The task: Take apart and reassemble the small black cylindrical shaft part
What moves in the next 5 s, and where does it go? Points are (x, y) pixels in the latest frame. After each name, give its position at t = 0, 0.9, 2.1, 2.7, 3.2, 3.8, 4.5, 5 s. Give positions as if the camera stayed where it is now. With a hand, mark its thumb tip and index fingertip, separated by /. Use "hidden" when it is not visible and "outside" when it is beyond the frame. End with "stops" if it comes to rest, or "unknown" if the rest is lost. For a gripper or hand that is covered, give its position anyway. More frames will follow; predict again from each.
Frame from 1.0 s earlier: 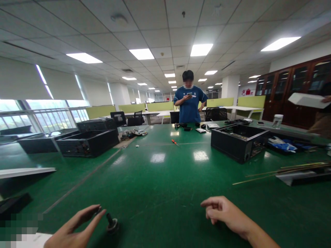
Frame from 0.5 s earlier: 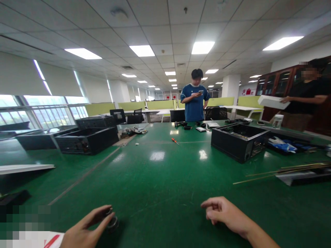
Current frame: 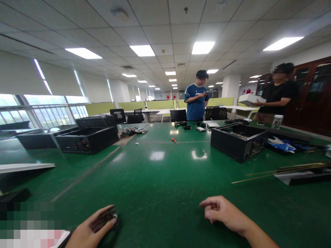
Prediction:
black shaft with cylindrical metal base: (112, 220) (186, 219) (186, 222) (182, 218) (126, 206) (122, 216) stops
small black coil spring: (138, 213) (196, 218) (200, 219) (204, 217) (209, 209) (197, 223) (148, 194) (118, 202)
left hand: (114, 220)/(114, 207) (183, 231)/(189, 202) (186, 235)/(190, 220) (180, 226)/(185, 216) (132, 207)/(132, 200) (195, 232)/(200, 215) (153, 198)/(154, 194) (122, 206)/(120, 202)
right hand: (205, 216)/(199, 208) (196, 235)/(191, 217) (200, 226)/(198, 224) (202, 224)/(201, 222) (209, 215)/(205, 212) (197, 220)/(196, 230) (200, 219)/(196, 218) (199, 222)/(195, 217)

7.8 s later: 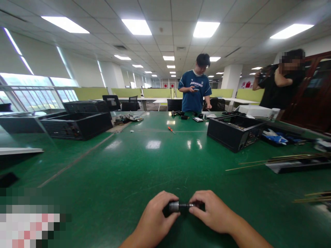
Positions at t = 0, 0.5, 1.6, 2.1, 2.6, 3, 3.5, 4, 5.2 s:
black shaft with cylindrical metal base: (176, 206) (176, 205) (114, 203) (114, 203) (114, 203) (114, 203) (114, 197) (183, 203) (182, 212)
small black coil spring: (194, 205) (200, 201) (189, 215) (126, 178) (105, 190) (130, 193) (160, 197) (189, 200) (191, 210)
left hand: (175, 213)/(178, 204) (174, 212)/(177, 202) (179, 220)/(188, 203) (132, 184)/(132, 177) (109, 197)/(108, 188) (117, 198)/(114, 187) (121, 200)/(119, 187) (183, 211)/(189, 198) (180, 217)/(186, 210)
right hand: (191, 210)/(190, 210) (200, 206)/(196, 203) (190, 214)/(186, 220) (192, 215)/(186, 206) (191, 218)/(186, 208) (192, 221)/(186, 208) (192, 219)/(185, 199) (203, 209)/(194, 189) (193, 217)/(191, 213)

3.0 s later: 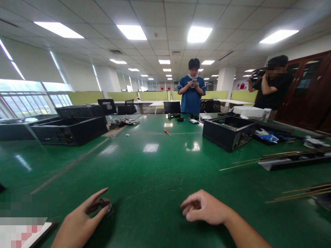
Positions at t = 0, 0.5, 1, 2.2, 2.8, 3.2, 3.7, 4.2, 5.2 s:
black shaft with cylindrical metal base: (106, 208) (107, 203) (176, 205) (176, 214) (175, 212) (174, 210) (147, 190) (102, 209) (102, 213)
small black coil spring: (124, 198) (154, 200) (183, 202) (185, 212) (184, 212) (195, 208) (197, 199) (196, 201) hidden
left hand: (110, 204)/(108, 193) (115, 205)/(113, 193) (178, 213)/(183, 200) (175, 220)/(180, 212) (173, 217)/(178, 210) (172, 216)/(177, 209) (152, 188)/(152, 186) (105, 209)/(101, 188) unknown
right hand: (186, 223)/(180, 210) (186, 220)/(180, 202) (196, 210)/(188, 191) (187, 219)/(186, 215) (190, 213)/(190, 216) (194, 215)/(193, 213) (198, 206)/(197, 203) (196, 209)/(195, 206) (191, 231)/(181, 212)

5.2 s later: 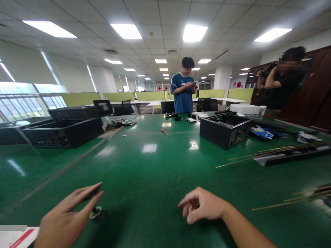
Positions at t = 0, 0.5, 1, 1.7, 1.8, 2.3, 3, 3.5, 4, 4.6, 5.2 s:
black shaft with cylindrical metal base: (96, 214) (96, 214) (93, 215) (166, 201) (166, 203) (168, 207) (169, 206) (168, 205) (167, 204) (144, 181) (100, 206)
small black coil spring: hidden hidden (91, 207) (175, 196) (175, 200) (180, 204) (181, 203) (182, 201) (188, 199) (183, 196) (183, 197)
right hand: (187, 228)/(178, 210) (189, 234)/(177, 211) (188, 235)/(177, 211) (186, 205)/(178, 181) (184, 209)/(176, 186) (177, 210)/(175, 209) (178, 208)/(177, 207) (182, 207)/(179, 204) (184, 205)/(181, 204) (182, 198)/(182, 202) (182, 201)/(181, 201)

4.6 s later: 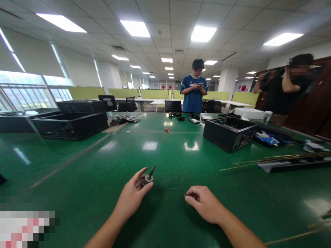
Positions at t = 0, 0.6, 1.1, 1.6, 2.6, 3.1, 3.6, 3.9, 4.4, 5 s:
black shaft with cylindrical metal base: (149, 178) (105, 199) (105, 202) (105, 202) (130, 194) (142, 191) (172, 206) (175, 211) stops
small black coil spring: (187, 196) (187, 196) (180, 214) (90, 186) hidden hidden (180, 204) (184, 208) (187, 206) (188, 205)
left hand: (152, 182)/(150, 173) (109, 199)/(107, 179) (181, 219)/(188, 210) (98, 187)/(97, 179) unknown
right hand: (186, 198)/(186, 202) (186, 201)/(185, 201) (179, 214)/(178, 225) (174, 229)/(170, 218) (179, 221)/(174, 212) (186, 206)/(181, 191) (189, 215)/(183, 197) (187, 217)/(182, 207) (182, 208)/(182, 213) (184, 207)/(184, 212)

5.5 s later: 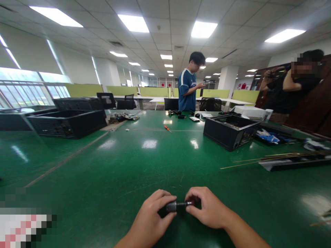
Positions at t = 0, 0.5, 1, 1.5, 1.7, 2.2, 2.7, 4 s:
black shaft with cylindrical metal base: (174, 206) (173, 205) (143, 176) (111, 191) (112, 193) (112, 193) (112, 193) (172, 205)
small black coil spring: (191, 203) (193, 201) (197, 188) (200, 178) (184, 205) (151, 186) (105, 182) (179, 202)
left hand: (171, 212)/(179, 202) (171, 211)/(178, 201) (143, 181)/(143, 171) (115, 191)/(107, 174) (157, 209)/(161, 188) (152, 194)/(154, 187) (110, 183)/(109, 179) (170, 212)/(177, 203)
right hand: (189, 210)/(187, 207) (189, 207)/(187, 207) (199, 182)/(200, 189) (198, 181)/(197, 182) (186, 209)/(183, 209) (184, 208)/(180, 202) (193, 188)/(191, 185) (183, 220)/(179, 185)

